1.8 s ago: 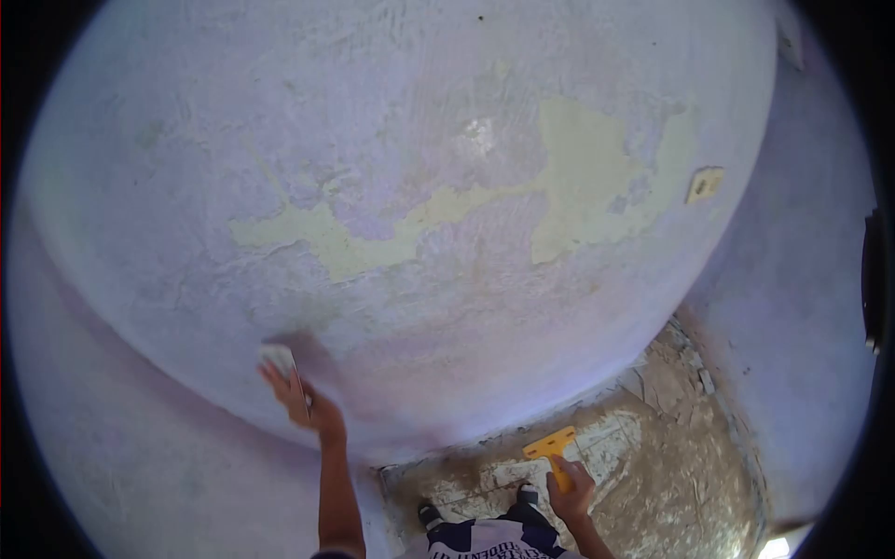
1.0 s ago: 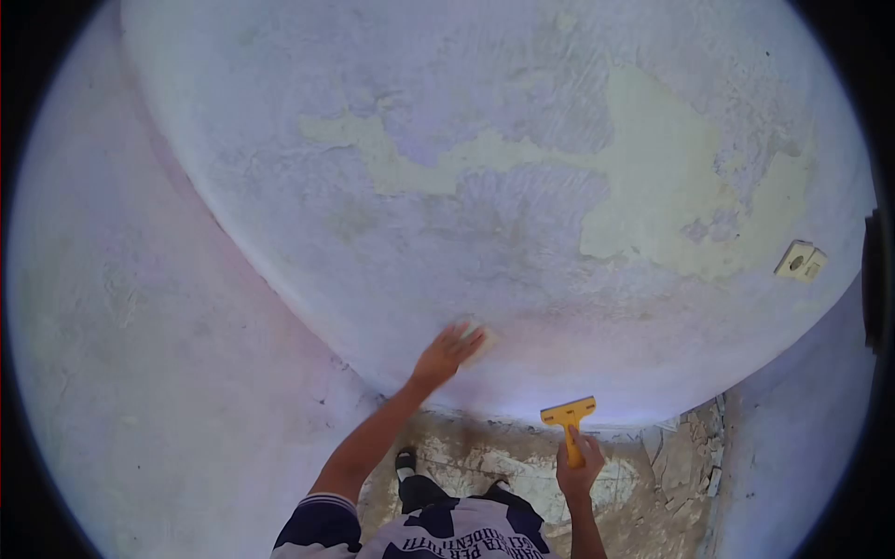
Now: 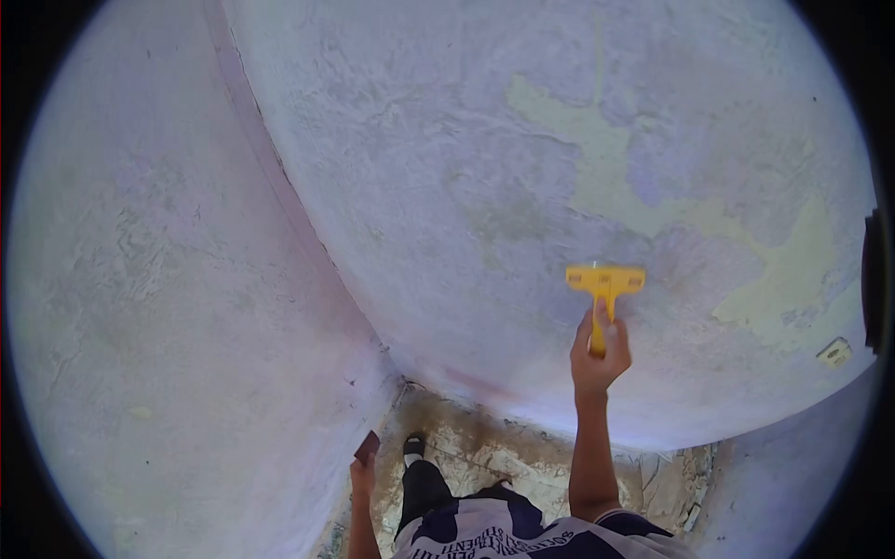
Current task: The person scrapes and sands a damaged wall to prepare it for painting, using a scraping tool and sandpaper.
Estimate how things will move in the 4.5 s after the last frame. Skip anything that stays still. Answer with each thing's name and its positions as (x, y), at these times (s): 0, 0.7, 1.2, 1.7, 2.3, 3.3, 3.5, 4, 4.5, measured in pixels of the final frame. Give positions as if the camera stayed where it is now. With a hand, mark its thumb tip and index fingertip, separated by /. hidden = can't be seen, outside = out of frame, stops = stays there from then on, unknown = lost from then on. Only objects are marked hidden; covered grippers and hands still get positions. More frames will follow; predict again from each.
yellow scraper: (604, 292) (498, 234) (451, 232) (507, 249) (503, 406) (590, 428) (576, 435) (571, 422) (582, 307)
brown sandpaper with white backing: (368, 447) (359, 384) (343, 386) (351, 389) (367, 202) (386, 161) (561, 289) (506, 208) (461, 405)
left hand: (371, 455)/(368, 451) (358, 392)/(361, 393) (343, 390)/(345, 395) (348, 390)/(353, 387) (380, 231)/(369, 204) (435, 194)/(421, 159) (526, 282)/(563, 277) (469, 213)/(496, 190) (451, 414)/(460, 400)
right hand: (591, 317)/(603, 299) (483, 262)/(488, 242) (434, 263)/(442, 253) (483, 272)/(499, 256) (494, 430)/(501, 413) (579, 449)/(589, 432) (567, 458)/(576, 438) (568, 448)/(574, 425) (574, 335)/(585, 308)

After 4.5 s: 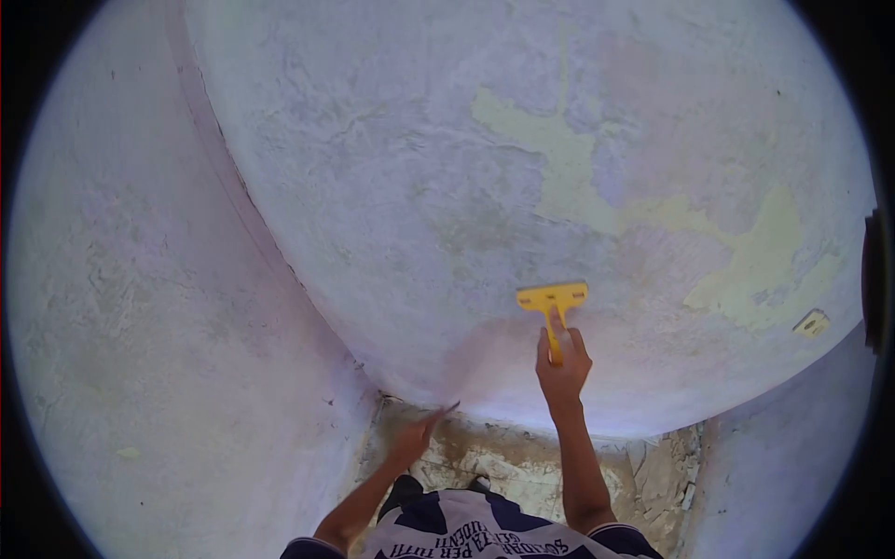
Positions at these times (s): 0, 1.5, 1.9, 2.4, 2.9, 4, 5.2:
yellow scraper: (554, 309) (422, 345) (483, 428) (542, 453) (591, 358) (563, 386) (556, 395)
brown sandpaper with white backing: (442, 415) (344, 426) (349, 351) (504, 339) (376, 499) (413, 532) (519, 527)
left hand: (433, 425)/(441, 410) (339, 432)/(343, 419) (347, 359)/(346, 353) (495, 348)/(522, 340) (381, 501)/(380, 489) (416, 534)/(413, 528) (524, 528)/(520, 525)
right hand: (548, 337)/(557, 310) (433, 370)/(425, 348) (482, 451)/(483, 432) (537, 470)/(545, 453) (593, 379)/(609, 358) (563, 402)/(571, 404) (555, 407)/(555, 413)

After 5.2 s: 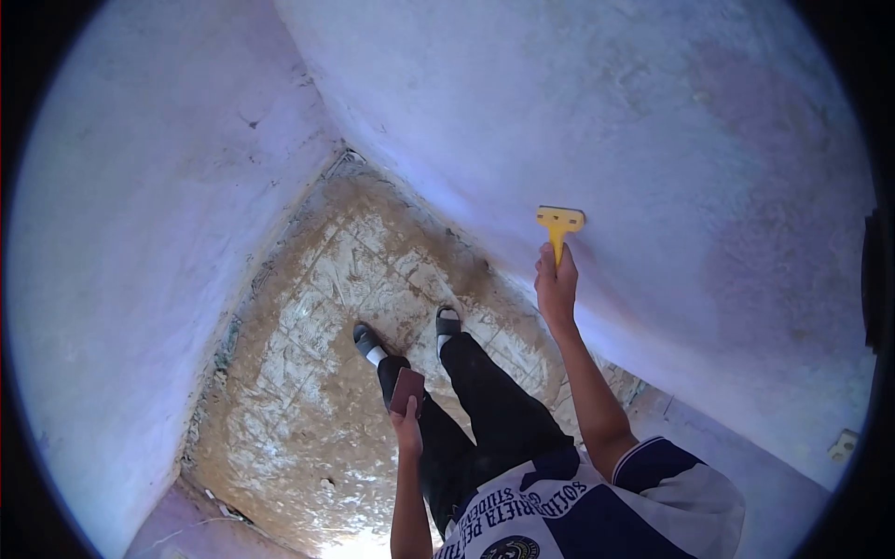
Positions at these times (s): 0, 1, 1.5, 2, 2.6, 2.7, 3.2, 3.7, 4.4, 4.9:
yellow scraper: (558, 229) (549, 238) (584, 235) (574, 241) (590, 254) (582, 262) (616, 278) (584, 268) (531, 196) (491, 172)
brown sandpaper with white backing: (407, 393) (423, 377) (409, 386) (386, 392) (378, 391) (379, 391) (393, 385) (386, 371) (292, 257) (260, 213)
left hand: (412, 398)/(411, 390) (427, 381)/(425, 372) (412, 388)/(411, 381) (387, 398)/(381, 384) (377, 396)/(369, 379) (381, 396)/(371, 379) (392, 389)/(383, 373) (382, 374)/(378, 357) (284, 258)/(290, 247) (251, 212)/(259, 202)
right hand: (547, 248)/(541, 256) (534, 241)/(528, 240) (562, 240)/(555, 237) (559, 246)/(549, 244) (581, 261)/(571, 250) (574, 267)/(566, 259) (607, 285)/(599, 273) (574, 272)/(567, 265) (514, 201)/(512, 198) (477, 175)/(475, 173)

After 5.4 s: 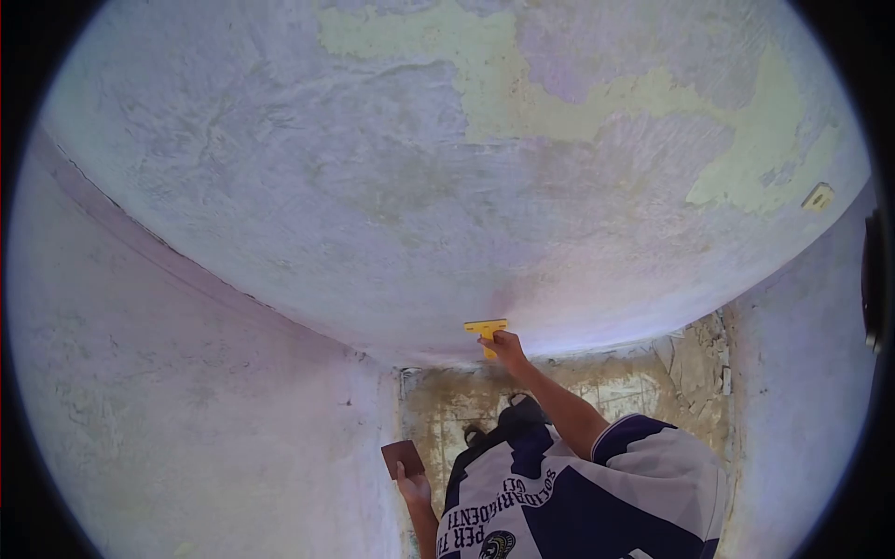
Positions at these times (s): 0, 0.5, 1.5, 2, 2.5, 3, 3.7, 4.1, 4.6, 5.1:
yellow scraper: (487, 333) (510, 336) (501, 331) (477, 333) (505, 379) (561, 415) (609, 350) (614, 343) (534, 328) (511, 325)
brown sandpaper with white backing: (403, 460) (420, 454) (466, 489) (438, 510) (411, 503) (417, 426) (554, 317) (519, 325) (478, 475) (483, 509)
left hand: (398, 464)/(398, 455) (417, 456)/(416, 448) (468, 493)/(458, 489) (437, 514)/(429, 508) (410, 507)/(404, 498) (411, 423)/(411, 414) (551, 311)/(555, 306) (518, 321)/(510, 316) (482, 474)/(469, 471) (486, 510)/(476, 509)
right hand: (481, 342)/(481, 341) (506, 343)/(505, 343) (496, 340)/(502, 345) (472, 339)/(479, 340) (503, 391)/(513, 392) (558, 425)/(565, 423) (608, 361)/(608, 358) (613, 355)/(613, 351) (537, 338)/(542, 334) (513, 336)/(518, 332)

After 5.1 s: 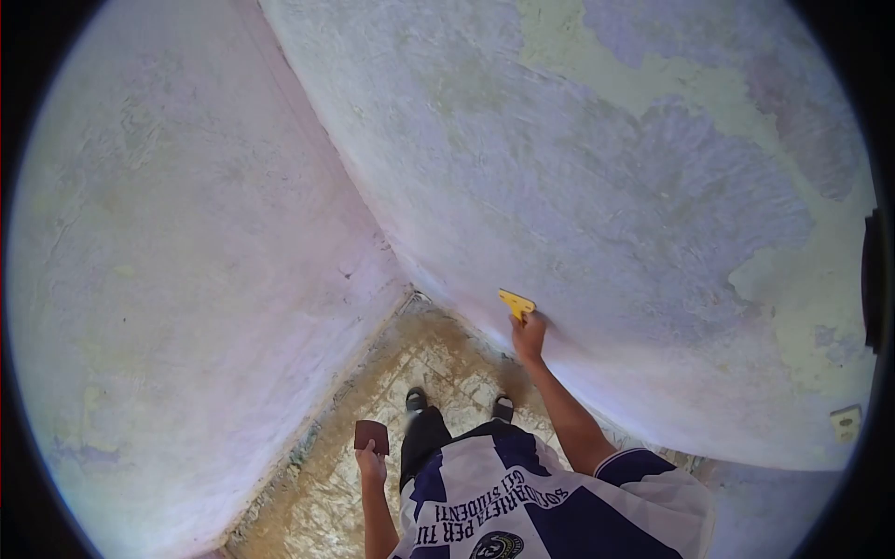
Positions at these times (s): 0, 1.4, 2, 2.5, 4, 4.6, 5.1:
brown sandpaper with white backing: (371, 437) (357, 375) (372, 393) (383, 412) (389, 425) (367, 432) (347, 413)
left hand: (372, 440)/(367, 433) (353, 379)/(352, 369) (369, 398)/(366, 389) (381, 418)/(377, 408) (388, 429)/(383, 420) (366, 436)/(362, 428) (343, 416)/(342, 406)
right hand: (512, 316)/(519, 317) (508, 327)/(511, 332) (513, 325)/(517, 338) (513, 315)/(513, 324) (505, 320)/(507, 322) (504, 312)/(507, 316) (509, 323)/(509, 333)

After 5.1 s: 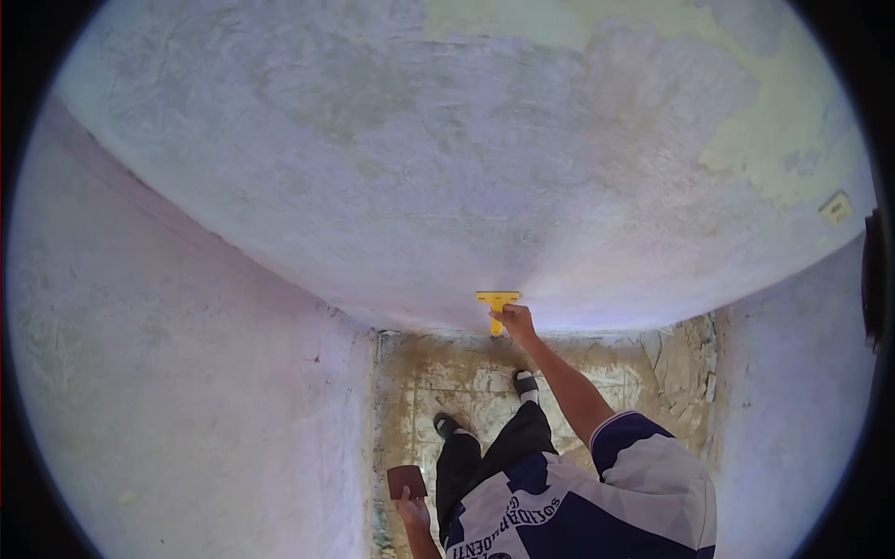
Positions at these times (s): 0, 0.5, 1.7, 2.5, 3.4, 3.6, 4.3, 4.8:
yellow scraper: (498, 303) (504, 292) (534, 311) (474, 295) (462, 293) (469, 295) (514, 295) (510, 294)
brown sandpaper with white backing: (406, 482) (379, 467) (421, 438) (433, 471) (399, 460) (394, 459) (389, 456) (427, 448)
left hand: (405, 487)/(396, 479) (378, 471)/(371, 463) (422, 443)/(412, 436) (436, 477)/(426, 472) (400, 464)/(394, 458) (394, 465)/(388, 458) (390, 463)/(382, 455) (428, 454)/(417, 445)
right hand: (491, 311)/(496, 319) (497, 302)/(499, 305) (533, 320)/(540, 316) (478, 307)/(484, 302) (464, 306)/(475, 299) (469, 308)/(479, 303) (518, 309)/(525, 305) (518, 306)/(523, 302)

